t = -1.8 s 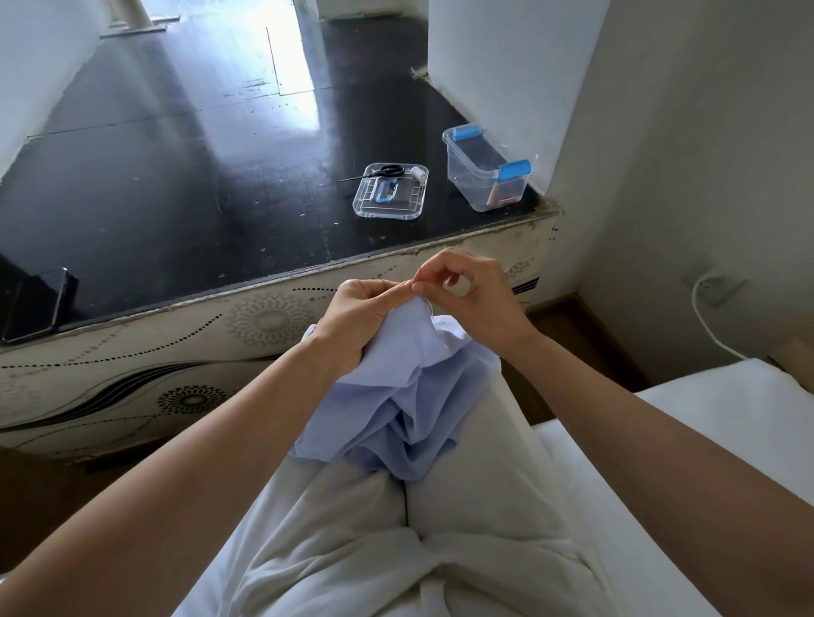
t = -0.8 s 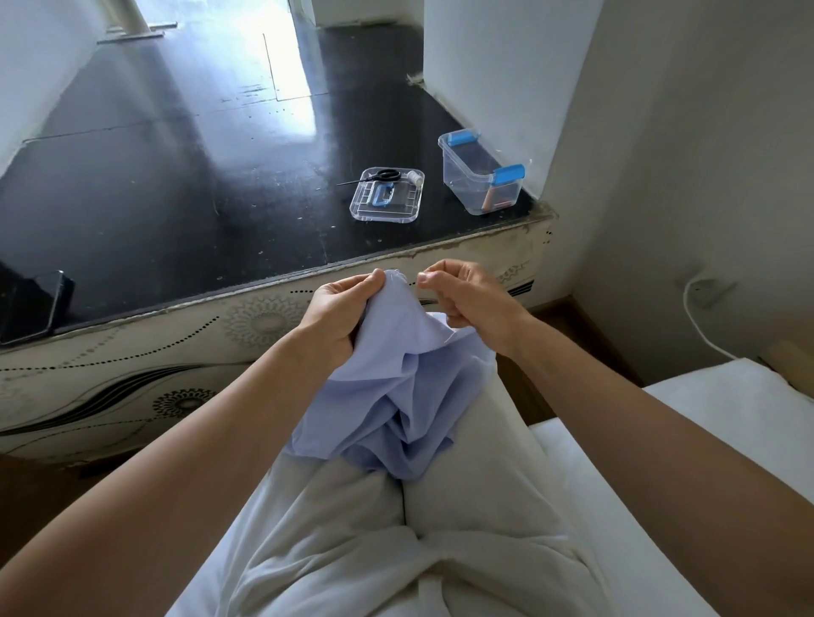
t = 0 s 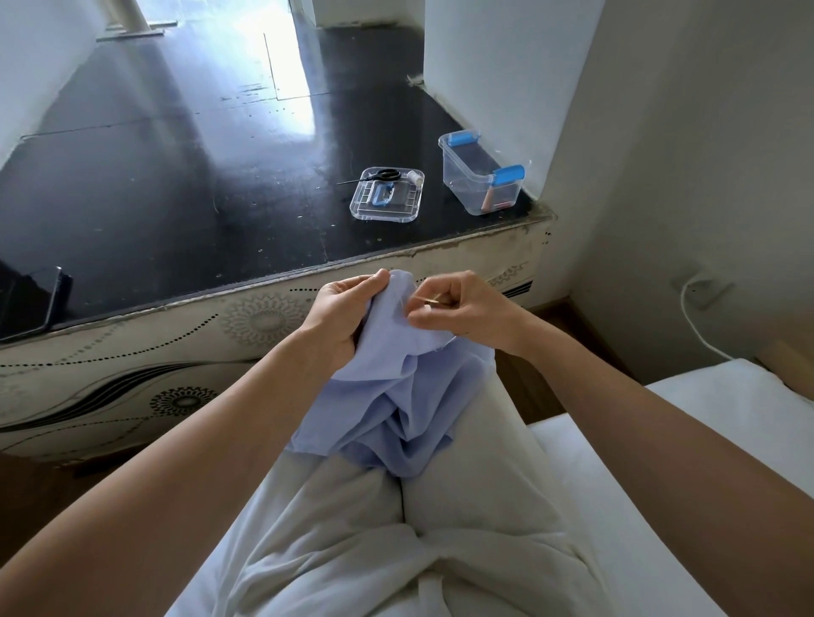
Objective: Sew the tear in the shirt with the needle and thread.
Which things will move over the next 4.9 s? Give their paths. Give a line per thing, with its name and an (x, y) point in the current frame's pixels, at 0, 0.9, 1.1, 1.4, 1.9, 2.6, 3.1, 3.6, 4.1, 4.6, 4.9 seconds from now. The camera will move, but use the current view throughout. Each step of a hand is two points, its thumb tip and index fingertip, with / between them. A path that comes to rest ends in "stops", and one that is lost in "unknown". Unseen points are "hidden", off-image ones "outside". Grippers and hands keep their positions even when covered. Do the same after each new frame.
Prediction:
sewing needle with white thread: (421, 300) (420, 296) (422, 297) (423, 300) (422, 300) (421, 295) (424, 298) (419, 291) (419, 288) (406, 284) (398, 293)
left hand: (391, 274)/(396, 283) (397, 299)/(401, 307) (397, 299)/(399, 310) (398, 298)/(400, 309) (400, 299)/(401, 310) (397, 298)/(412, 304) (401, 300)/(412, 306) (407, 291)/(417, 300) (411, 288)/(416, 305) (417, 281)/(417, 298) (411, 292)/(412, 302)
right hand: (404, 314)/(405, 314) (422, 292)/(424, 307) (426, 297)/(427, 308) (426, 301)/(428, 310) (424, 304)/(429, 315) (427, 298)/(424, 312) (428, 302)/(427, 308) (425, 287)/(418, 303) (428, 288)/(419, 297) (407, 284)/(407, 278) (400, 292)/(402, 290)

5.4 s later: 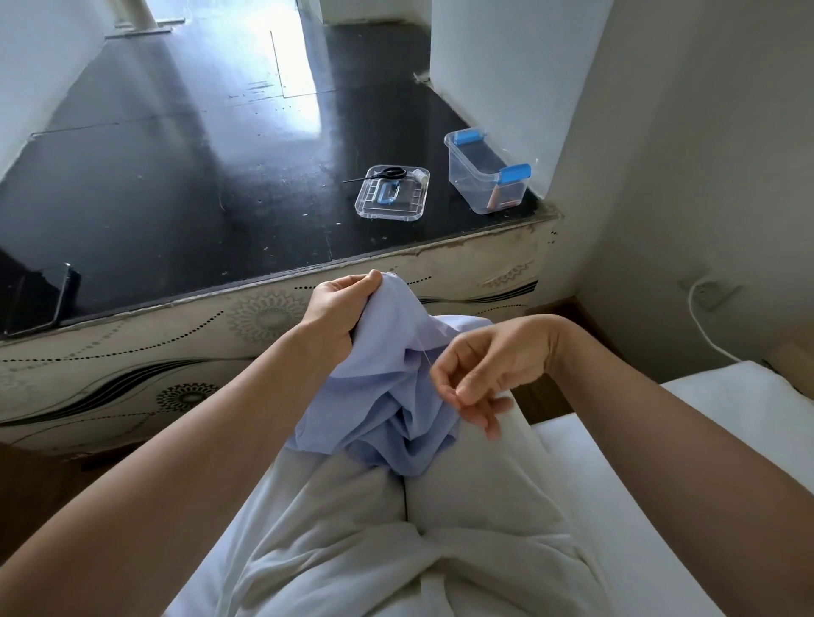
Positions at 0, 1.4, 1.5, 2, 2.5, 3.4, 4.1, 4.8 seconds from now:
sewing needle with white thread: (452, 396) (444, 250) (443, 247) (439, 307) (460, 263) (444, 240) (414, 314) (418, 307)
left hand: (385, 271)/(387, 279) (394, 276)/(398, 284) (393, 278)/(396, 287) (364, 272)/(366, 285) (360, 283)/(364, 294) (387, 303)/(391, 318) (387, 316)/(389, 323) (389, 315)/(390, 318)
right hand: (455, 395)/(452, 402) (457, 266)/(433, 275) (452, 268)/(431, 274) (441, 301)/(427, 314) (471, 269)/(458, 280) (452, 254)/(445, 247) (418, 318)/(428, 326) (426, 313)/(429, 320)

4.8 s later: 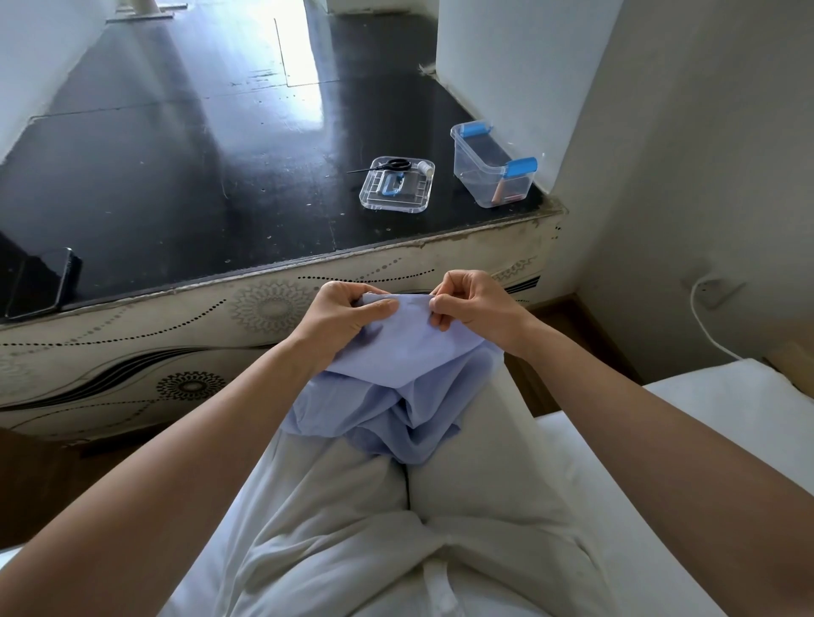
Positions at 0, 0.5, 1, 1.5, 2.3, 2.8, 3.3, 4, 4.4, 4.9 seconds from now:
sewing needle with white thread: (425, 296) (425, 299) (427, 301) (429, 303) (422, 296) (422, 290) (419, 284) (430, 280) (410, 293) (405, 313)
left hand: (395, 304)/(397, 307) (399, 302)/(396, 306) (401, 301)/(402, 307) (405, 302)/(413, 309) (416, 298)/(424, 306) (423, 288)/(424, 308) (419, 291)/(419, 311) (401, 273)/(403, 278) (406, 279)/(408, 283) (403, 280)/(408, 289)
right hand: (432, 303)/(435, 310) (432, 300)/(436, 307) (433, 303)/(436, 308) (434, 307)/(434, 314) (427, 300)/(424, 304) (425, 296)/(423, 302) (417, 273)/(425, 283) (437, 287)/(431, 295) (403, 293)/(414, 297) (403, 318)/(405, 318)

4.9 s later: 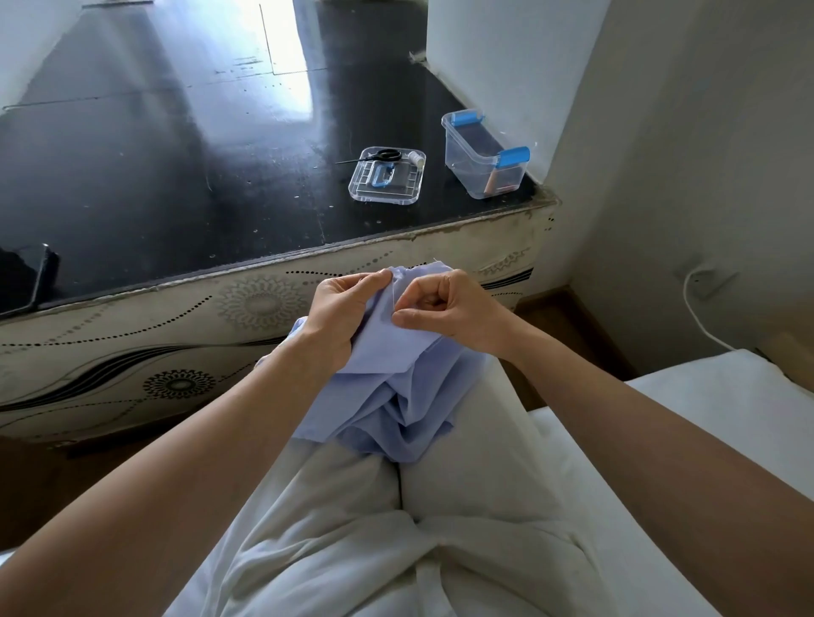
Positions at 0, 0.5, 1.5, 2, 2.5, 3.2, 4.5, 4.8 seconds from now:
light blue shirt: (389, 368) (389, 369) (389, 370) (385, 369) (386, 370) (386, 380) (401, 393) (398, 392)
sewing needle with white thread: (394, 309) (416, 281) (456, 271) (396, 283) (406, 286) (438, 293) (488, 301) (494, 275)
left hand: (392, 274)/(398, 283) (396, 285)/(396, 293) (396, 291)/(392, 307) (399, 282)/(400, 293) (388, 280)/(392, 290) (432, 295)/(439, 286) (419, 288)/(442, 304) (421, 286)/(442, 280)
right hand: (393, 314)/(395, 314) (419, 281)/(413, 294) (454, 268)/(461, 264) (395, 281)/(415, 293) (410, 289)/(415, 300) (441, 293)/(440, 300) (507, 298)/(513, 304) (519, 264)/(534, 279)

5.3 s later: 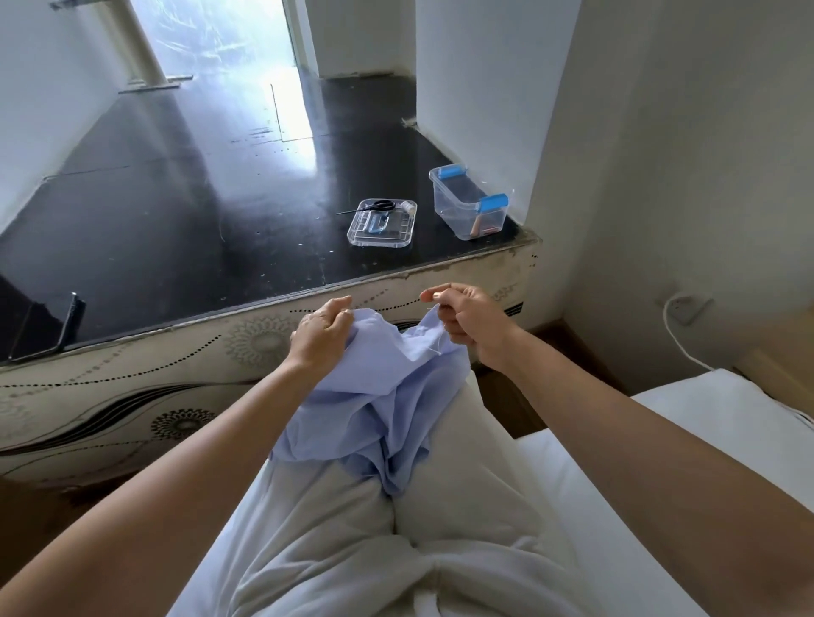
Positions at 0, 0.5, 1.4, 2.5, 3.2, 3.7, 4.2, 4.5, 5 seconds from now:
sewing needle with white thread: (427, 300) (383, 312) (395, 331) (397, 326) (398, 327) (397, 324) stops
left hand: (347, 310)/(355, 300) (361, 329)/(367, 327) (371, 334)/(368, 347) (376, 333)/(377, 344) (376, 331)/(385, 339) stops
right hand: (439, 297)/(422, 302) (383, 309)/(387, 319) (397, 337)/(404, 342) (398, 320)/(402, 335) (400, 324)/(402, 333) (400, 322)/(403, 335) (399, 324)/(402, 334) (398, 324)/(399, 334) (401, 317)/(398, 330)

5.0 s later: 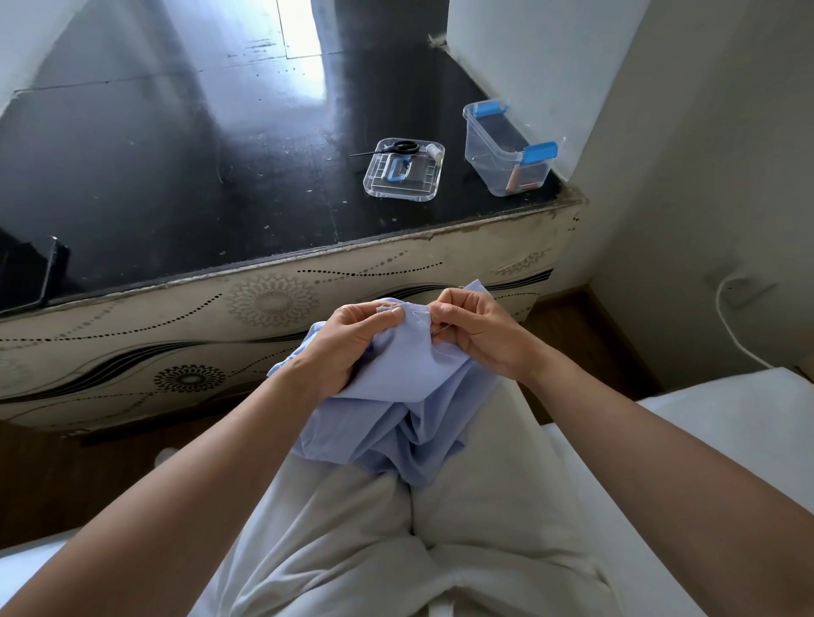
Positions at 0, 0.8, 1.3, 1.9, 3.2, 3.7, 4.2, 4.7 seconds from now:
sewing needle with white thread: (426, 307) (420, 296) (413, 293) (441, 268) (414, 297) (422, 309) stops
left hand: (403, 311)/(410, 319) (408, 300)/(413, 306) (406, 291)/(405, 304) (392, 298)/(394, 309) (400, 311)/(405, 312) (399, 312)/(396, 321) (399, 315)/(397, 320) (410, 314)/(410, 323)
right hand: (435, 305)/(429, 317) (429, 297)/(421, 305) (417, 285)/(420, 275) (439, 271)/(438, 274) (417, 299)/(427, 310) (424, 313)/(425, 319) (424, 313)/(424, 321) (428, 315)/(430, 323)

